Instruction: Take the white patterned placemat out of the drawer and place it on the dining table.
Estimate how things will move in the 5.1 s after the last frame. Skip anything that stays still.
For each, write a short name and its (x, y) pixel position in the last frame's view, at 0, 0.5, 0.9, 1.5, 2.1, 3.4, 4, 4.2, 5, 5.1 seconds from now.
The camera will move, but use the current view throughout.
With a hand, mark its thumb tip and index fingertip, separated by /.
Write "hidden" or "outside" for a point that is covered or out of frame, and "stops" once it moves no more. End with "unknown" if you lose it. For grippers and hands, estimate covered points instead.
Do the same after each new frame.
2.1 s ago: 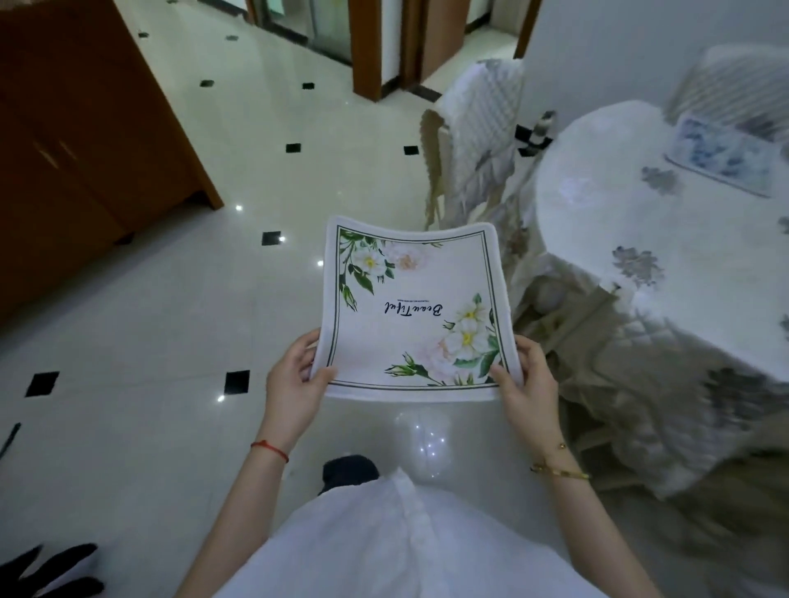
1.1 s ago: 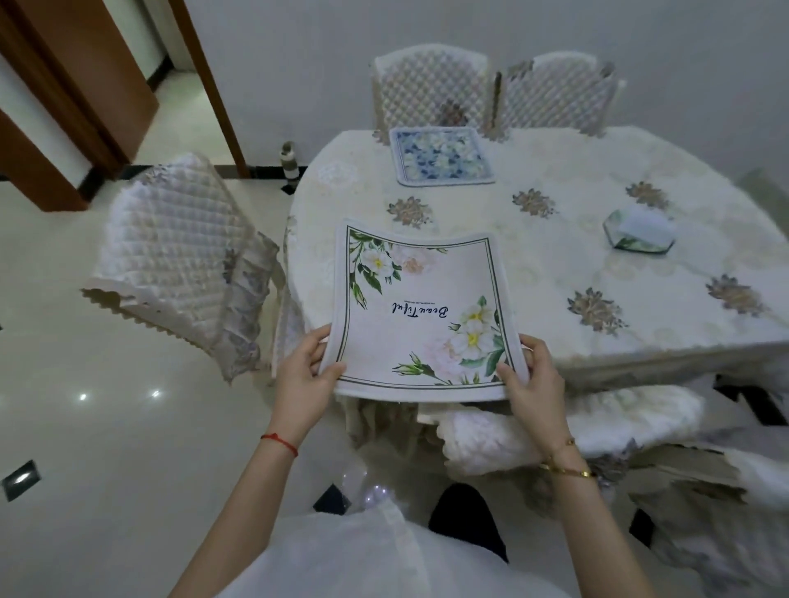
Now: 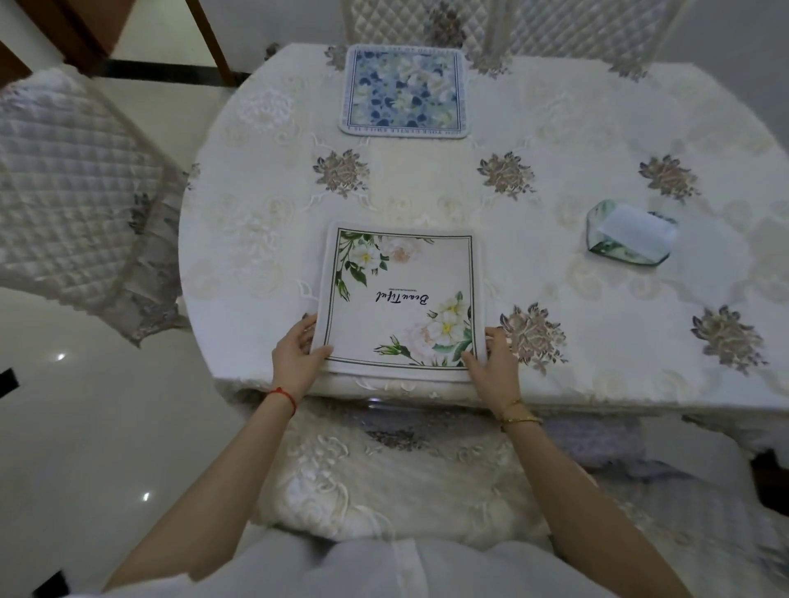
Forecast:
white floral placemat: (401, 298) (396, 300) (397, 306) (400, 317) (399, 310) (398, 299) (399, 299) (400, 301) (401, 312) (400, 312)
left hand: (331, 351)/(316, 320) (312, 344)/(306, 317) (358, 269)/(359, 245) (365, 254)/(354, 225) (375, 280)/(367, 248) (370, 361)/(362, 320) (349, 347)/(340, 311) (370, 307)/(363, 273) (380, 262)/(376, 232) (381, 258)/(377, 229)
right hand: (464, 353)/(477, 337) (464, 355)/(487, 337) (418, 270)/(427, 246) (426, 263)/(441, 235) (401, 287)/(409, 256) (391, 361)/(402, 323) (445, 344)/(454, 311) (399, 305)/(405, 274) (387, 258)/(392, 229) (386, 254)/(390, 227)

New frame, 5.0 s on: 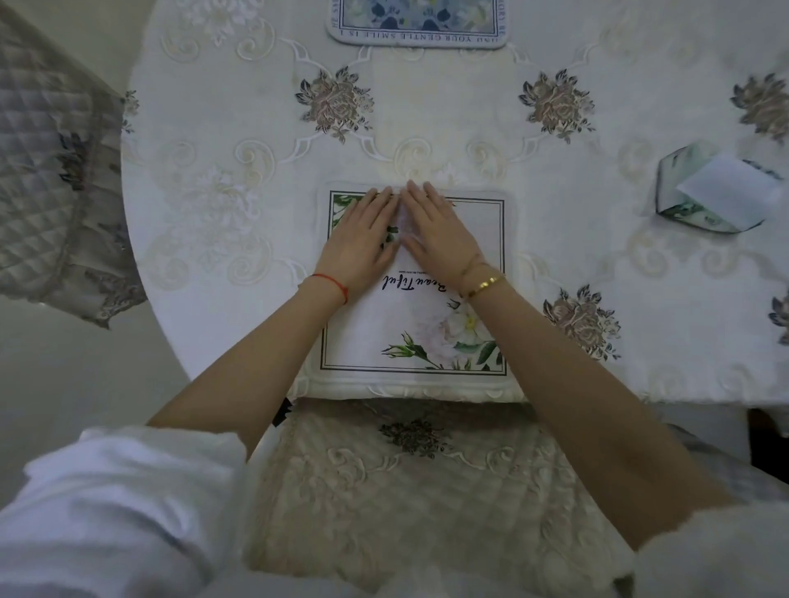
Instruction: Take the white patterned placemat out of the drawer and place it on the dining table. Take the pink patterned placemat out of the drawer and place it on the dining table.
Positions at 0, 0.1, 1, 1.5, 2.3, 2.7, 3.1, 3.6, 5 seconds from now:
white floral placemat: (414, 282) (414, 282) (413, 276) (414, 271) (406, 254) (406, 254) (406, 254) hidden hidden
left hand: (396, 238)/(390, 195) (396, 232)/(390, 190) (370, 306)/(358, 259) (382, 361)/(367, 312) (258, 501)/(248, 469) outside outside outside outside
right hand: (405, 231)/(410, 190) (403, 226)/(407, 187) (460, 310)/(471, 267) (416, 358)/(434, 308) (440, 421)/(438, 384) (281, 597)/(263, 560) outside outside outside

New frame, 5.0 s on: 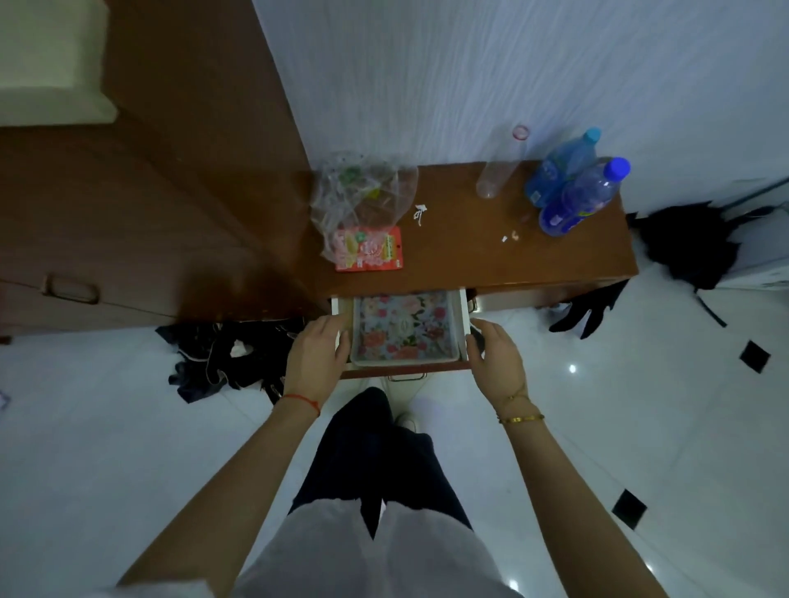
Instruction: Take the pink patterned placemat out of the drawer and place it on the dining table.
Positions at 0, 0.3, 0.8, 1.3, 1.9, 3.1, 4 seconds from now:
pink floral placemat: (404, 327) (404, 327) (402, 325) (401, 325) (394, 355) (468, 402) outside
left hand: (341, 334)/(342, 324) (361, 319)/(360, 310) (367, 335)/(354, 321) (363, 341)/(350, 332) (351, 376)/(344, 361) (376, 424)/(378, 398) outside
right hand: (471, 337)/(475, 322) (444, 316)/(447, 307) (440, 334)/(445, 330) (441, 340)/(446, 336) (448, 375)/(455, 362) (539, 484)/(548, 472) outside

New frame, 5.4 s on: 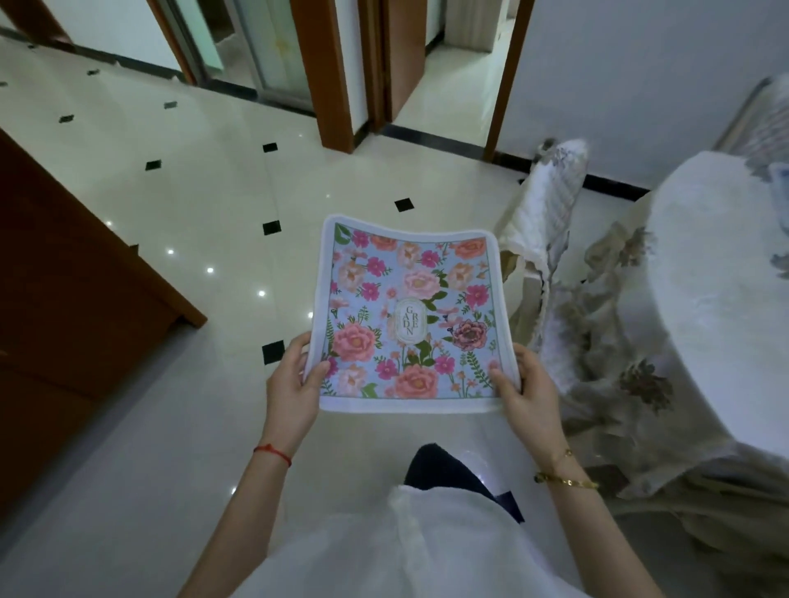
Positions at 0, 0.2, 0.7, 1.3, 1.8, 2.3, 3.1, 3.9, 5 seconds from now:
pink floral placemat: (409, 319) (409, 260) (454, 120) (564, 90) (632, 120) (701, 178) (723, 235) (722, 241) (716, 252)
left hand: (327, 363)/(323, 335) (337, 291)/(336, 266) (391, 138)/(394, 119) (513, 83)/(523, 74) (593, 102)/(608, 98) (670, 149)/(687, 147) (687, 201)/(709, 198) (740, 219)/(767, 221) (737, 242)/(766, 244)
right hand: (492, 364)/(498, 352) (475, 301)/(483, 290) (501, 158)/(507, 150) (572, 129)/(583, 127) (614, 156)/(626, 158) (674, 215)/(684, 223) (692, 266)/(699, 281) (752, 249)/(778, 263) (733, 254)/(766, 264)

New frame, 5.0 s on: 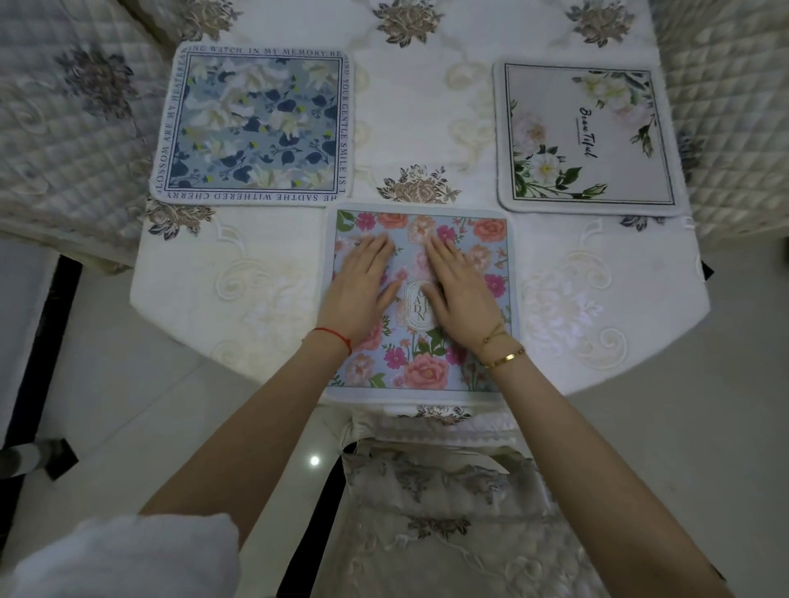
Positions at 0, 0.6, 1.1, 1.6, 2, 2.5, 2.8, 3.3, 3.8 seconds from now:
left hand: (399, 277)/(388, 237) (382, 333)/(370, 289) (368, 376)/(352, 325) (353, 389)/(337, 341) (389, 323)/(382, 281) (363, 318)/(346, 274) (396, 248)/(389, 207) (368, 250)/(348, 211) (389, 291)/(375, 245)
right hand: (423, 283)/(431, 243) (432, 336)/(443, 293) (454, 376)/(470, 330) (490, 396)/(499, 352) (413, 323)/(423, 279) (478, 316)/(495, 276) (408, 248)/(420, 206) (481, 254)/(502, 216) (423, 294)/(436, 249)

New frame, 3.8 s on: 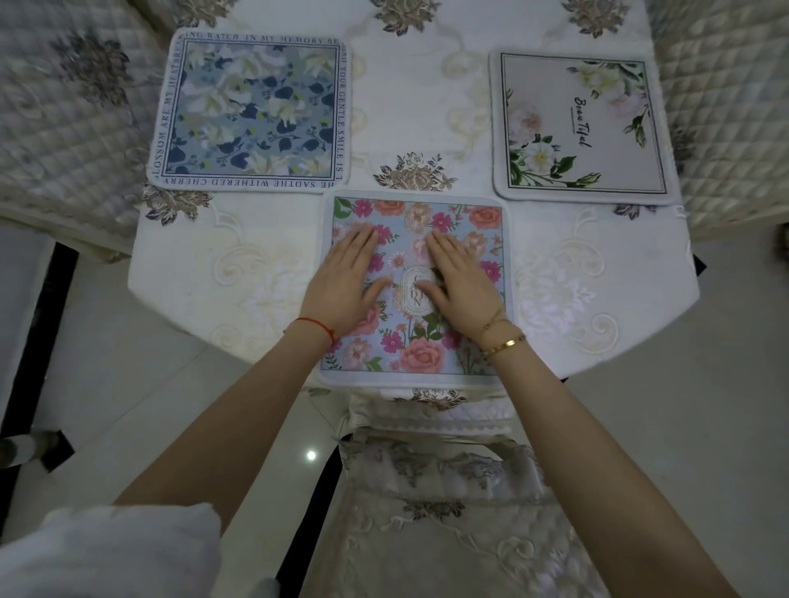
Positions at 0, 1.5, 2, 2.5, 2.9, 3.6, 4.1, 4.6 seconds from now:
pink floral placemat: (415, 290) (418, 281) (417, 281) (417, 284) (417, 288) (414, 263) stops
left hand: (386, 275)/(372, 230) (374, 376)/(364, 329) (363, 358)/(348, 312) (375, 269)/(366, 227) (355, 249)/(338, 212) (328, 410)/(323, 371) outside/(323, 562) outside
right hand: (419, 279)/(432, 234) (425, 378)/(439, 334) (460, 357)/(476, 314) (420, 263)/(431, 225) (477, 255)/(496, 220) (513, 401)/(518, 366) outside/(603, 582) outside

